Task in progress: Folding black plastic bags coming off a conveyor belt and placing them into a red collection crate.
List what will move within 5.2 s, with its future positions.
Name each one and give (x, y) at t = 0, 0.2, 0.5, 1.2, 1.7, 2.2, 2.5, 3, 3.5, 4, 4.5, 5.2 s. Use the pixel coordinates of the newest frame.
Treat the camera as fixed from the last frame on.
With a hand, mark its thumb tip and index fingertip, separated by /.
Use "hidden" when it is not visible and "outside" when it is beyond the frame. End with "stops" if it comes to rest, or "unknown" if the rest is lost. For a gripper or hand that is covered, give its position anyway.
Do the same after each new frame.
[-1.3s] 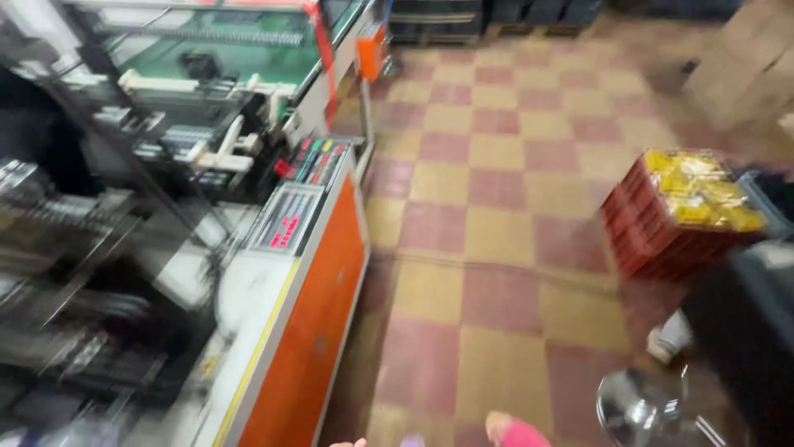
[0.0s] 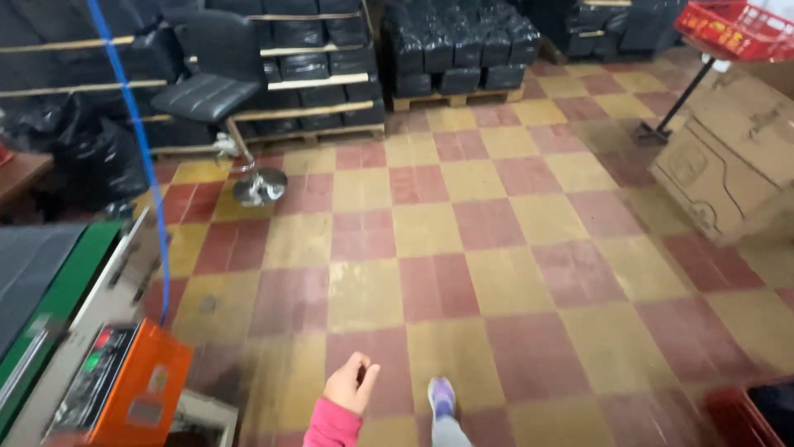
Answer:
black plastic bag: (30, 276) (30, 276) (30, 276) (30, 276) (26, 285) outside outside (7, 215) (15, 227) outside outside outside
left hand: (375, 366)/(365, 369) (369, 256)/(363, 261) (291, 207)/(286, 211) (126, 233)/(141, 253) (149, 245)/(157, 246) (67, 195)/(51, 198) (55, 207)/(47, 211) (46, 202)/(40, 204) (61, 198)/(56, 199) (70, 184)/(60, 184) (1, 336)/(3, 342) (44, 313)/(17, 325)

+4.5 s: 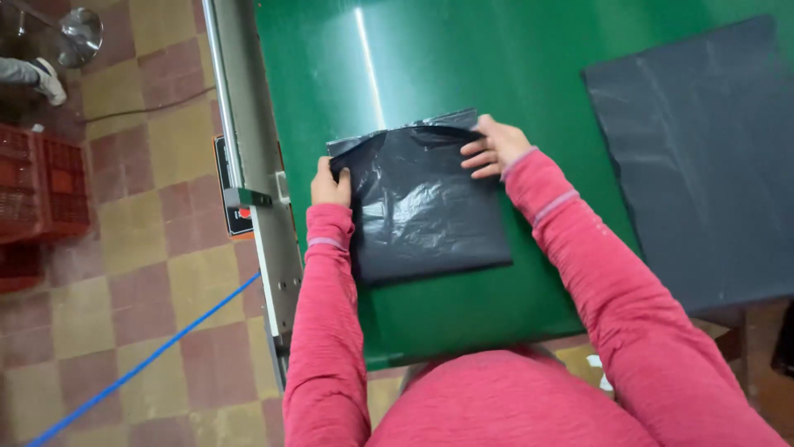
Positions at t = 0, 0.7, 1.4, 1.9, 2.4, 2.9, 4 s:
black plastic bag: (422, 201) (411, 221) (417, 230) (453, 240) (453, 241) (470, 233) (470, 233)
black plastic bag: (701, 168) (701, 168) (701, 168) (701, 168) (701, 168) (710, 182) (650, 136)
left hand: (344, 167)/(334, 160) (316, 199)/(362, 187) (373, 279)/(367, 268) (404, 202)/(416, 235) (443, 232)/(424, 214) (682, 326)/(724, 320) (604, 114)/(575, 100)
right hand: (486, 112)/(470, 126) (444, 180)/(438, 168) (468, 247)/(464, 241) (449, 278)/(445, 264) (536, 319)/(517, 323) (707, 318)/(681, 297) (663, 68)/(659, 30)

